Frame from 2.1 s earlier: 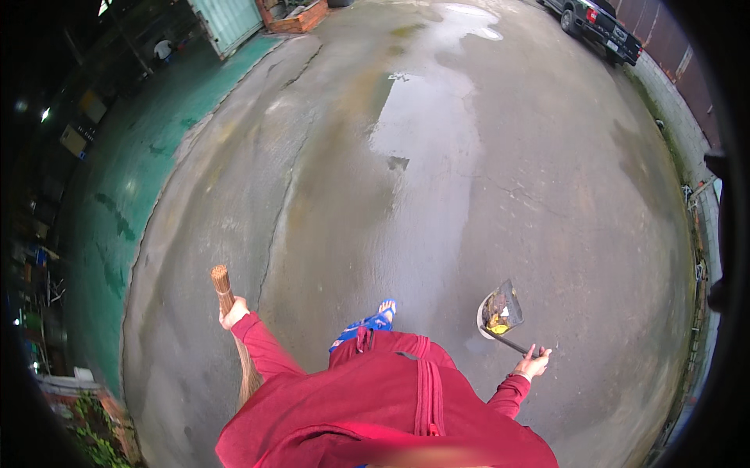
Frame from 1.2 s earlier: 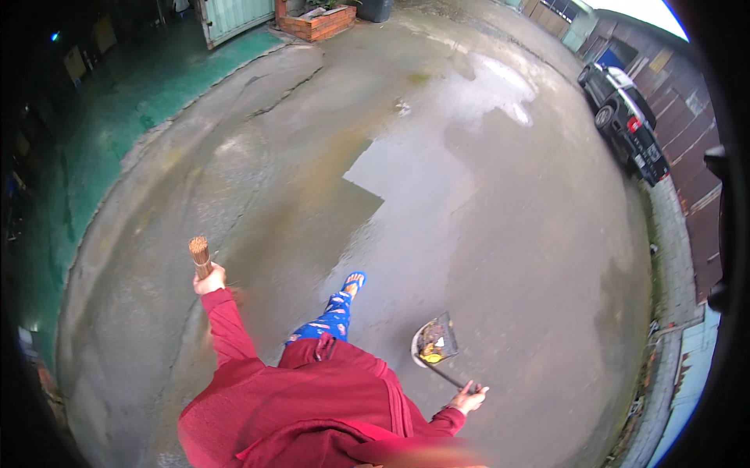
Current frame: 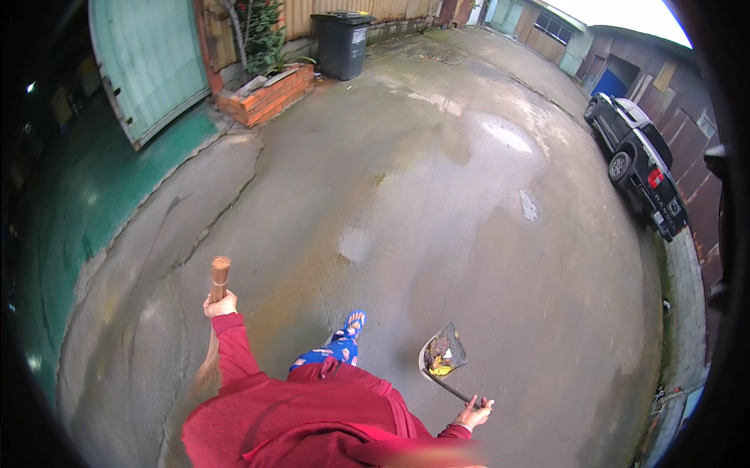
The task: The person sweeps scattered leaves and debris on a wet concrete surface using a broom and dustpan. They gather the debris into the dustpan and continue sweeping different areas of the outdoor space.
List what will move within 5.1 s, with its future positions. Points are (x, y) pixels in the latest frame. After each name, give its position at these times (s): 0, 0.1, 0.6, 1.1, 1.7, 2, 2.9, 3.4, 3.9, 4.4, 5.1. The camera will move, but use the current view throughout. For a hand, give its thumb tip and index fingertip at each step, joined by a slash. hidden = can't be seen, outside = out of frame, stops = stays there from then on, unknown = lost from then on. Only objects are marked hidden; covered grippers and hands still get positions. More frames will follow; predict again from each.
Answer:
brown straw broom: (218, 307) (229, 291) (317, 158) (293, 142) (332, 79) (339, 67) (332, 46) (311, 58) (309, 68) (307, 72) (312, 61)
long-handled dustpan: (442, 355) (445, 329) (452, 241) (437, 153) (415, 103) (405, 87) (373, 66) (363, 63) (354, 63) (347, 66) (347, 60)
left hand: (206, 295)/(207, 292) (223, 261)/(223, 259) (290, 156)/(306, 155) (285, 138)/(286, 137) (327, 77)/(333, 82) (339, 69)/(339, 70) (331, 47)/(331, 48) (318, 61)/(316, 62) (314, 67)/(312, 72) (315, 73)/(309, 76) (315, 61)/(312, 65)
right hand: (495, 401)/(490, 401) (500, 377)/(493, 379) (500, 250)/(496, 257) (483, 159)/(481, 168) (447, 97)/(447, 104) (433, 78)/(434, 85) (398, 55)/(400, 62) (394, 45)/(397, 52) (384, 40)/(387, 46) (380, 42)/(381, 47) (376, 40)/(376, 44)

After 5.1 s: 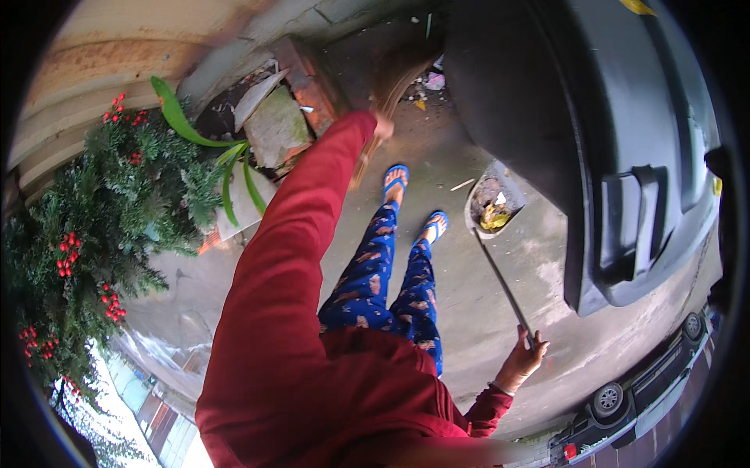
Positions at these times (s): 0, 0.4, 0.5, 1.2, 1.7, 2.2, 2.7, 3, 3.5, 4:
brown straw broom: (388, 103) (331, 116) (333, 98) (331, 106) (324, 80) (355, 156) (345, 137) (326, 134) (349, 141) (335, 122)
long-handled dustpan: (495, 202) (494, 208) (491, 210) (488, 207) (497, 207) (489, 217) (489, 212) stops
left hand: (384, 140)/(377, 131) (310, 157)/(306, 132) (320, 143)/(319, 129) (316, 148)/(311, 113) (294, 122)/(297, 92) (331, 205)/(328, 175) (330, 172)/(330, 151) (299, 176)/(303, 146) (321, 179)/(324, 149) (320, 157)/(312, 134)
right hand: (547, 346)/(539, 335) (541, 347)/(532, 337) (539, 348)/(530, 338) (541, 341)/(532, 332) (544, 339)/(534, 331) (542, 337)/(534, 329) (540, 338)/(532, 330) (539, 334)/(530, 326) stops

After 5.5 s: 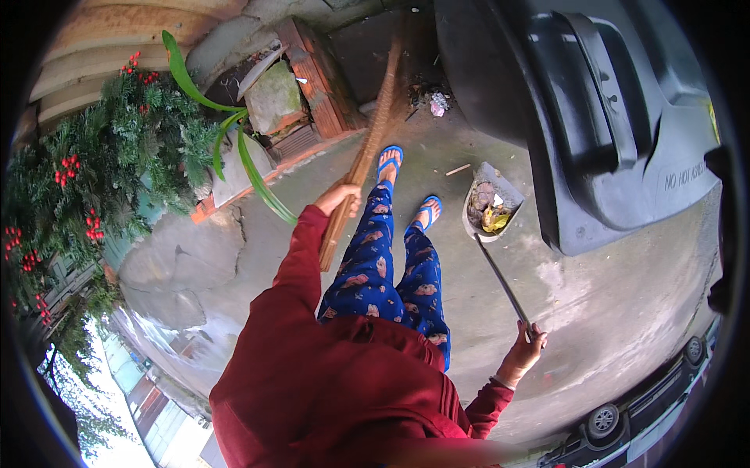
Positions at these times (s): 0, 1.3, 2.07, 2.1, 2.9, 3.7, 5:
brown straw broom: (370, 150) (385, 152) (386, 202) (387, 206) (392, 255) (356, 217) (431, 270)
long-handled dustpan: (492, 205) (472, 226) (478, 228) (476, 227) (488, 232) (492, 227) (509, 239)
left hand: (364, 190)/(361, 191) (391, 178)/(385, 164) (374, 246)/(366, 210) (379, 251)/(371, 215) (351, 312)/(355, 272) (336, 276)/(328, 235) (412, 321)/(407, 294)
right hand: (546, 335)/(537, 329) (526, 303)/(519, 307) (528, 281)/(523, 287) (527, 278)/(523, 284) (521, 265)/(518, 271) (530, 280)/(525, 284) (539, 282)/(539, 286)

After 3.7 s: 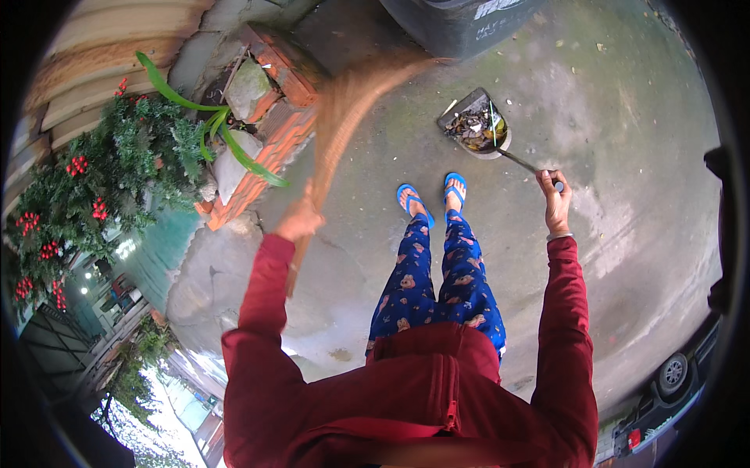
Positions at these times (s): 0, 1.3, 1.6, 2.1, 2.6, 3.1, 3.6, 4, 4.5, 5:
brown straw broom: (328, 152) (436, 202) (431, 197) (452, 188) (448, 191) (377, 265) (362, 260) (421, 199) (432, 167) (429, 180)
long-handled dustpan: (476, 124) (503, 135) (512, 137) (528, 154) (523, 155) (505, 175) (489, 163) (493, 147) (505, 143) (515, 145)
left hand: (321, 217)/(307, 178) (430, 265)/(418, 237) (400, 273)/(394, 238) (419, 250)/(415, 214) (432, 240)/(421, 206) (388, 314)/(379, 294) (367, 264)/(367, 267) (433, 235)/(429, 227) (448, 200)/(435, 190) (431, 229)/(425, 215)
right hand: (545, 172)/(542, 180) (559, 175)/(562, 182) (557, 175)/(557, 177) (561, 202)/(560, 211) (551, 191)/(551, 200) (573, 208)/(570, 214) (576, 192)/(575, 199) (554, 181)/(553, 186) (547, 180)/(548, 187) (539, 177)/(541, 182)

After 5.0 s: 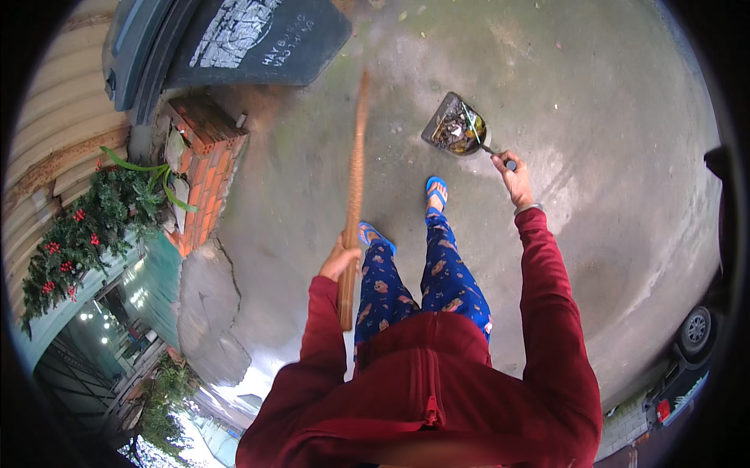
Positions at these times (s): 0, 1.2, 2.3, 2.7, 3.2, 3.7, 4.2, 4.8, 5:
brown straw broom: (355, 193) (345, 99) (432, 16) outside (440, 1) (466, 8) outside outside outside
long-handled dustpan: (456, 126) (509, 105) (490, 19) (492, 13) (495, 14) (502, 16) (515, 22) (551, 33) (548, 34)
left hand: (364, 250)/(360, 233) (374, 103)/(372, 109) (444, 42)/(440, 46) (400, 11)/(392, 15) (433, 23)/(428, 24) (455, 27)/(454, 31) outside outside outside
right hand: (495, 160)/(500, 166) (573, 173)/(567, 178) (571, 17)/(571, 21) outside/(561, 7) outside/(552, 5) outside/(548, 6) (593, 43)/(593, 47) (594, 47)/(593, 51) (593, 51)/(593, 54)

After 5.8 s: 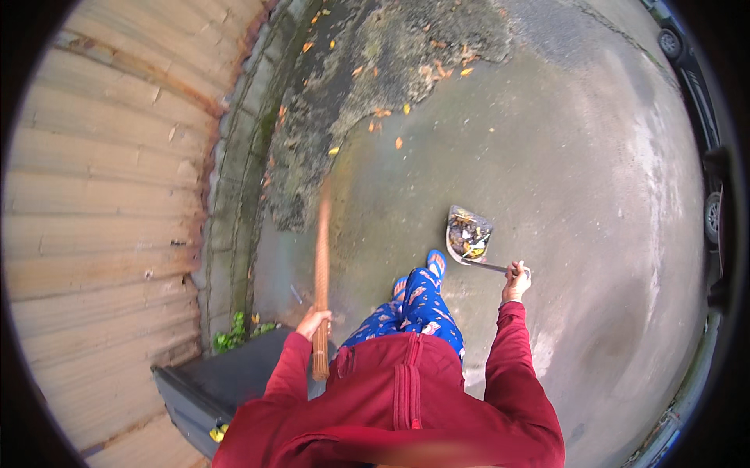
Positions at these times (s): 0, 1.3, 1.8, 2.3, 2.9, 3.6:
brown straw broom: (322, 275) (385, 124) (376, 101) (322, 177) (316, 113) (291, 225)
long-handled dustpan: (469, 236) (478, 155) (473, 165) (469, 167) (469, 167) hidden
left hand: (330, 314)/(327, 310) (403, 134)/(404, 140) (379, 115)/(388, 113) (344, 163)/(346, 166) (337, 126)/(335, 129) (309, 220)/(313, 224)
right hand: (521, 261)/(519, 267) (535, 167)/(534, 172) (533, 180)/(533, 186) (552, 153)/(555, 158) (327, 157)/(328, 169) (332, 65)/(338, 70)

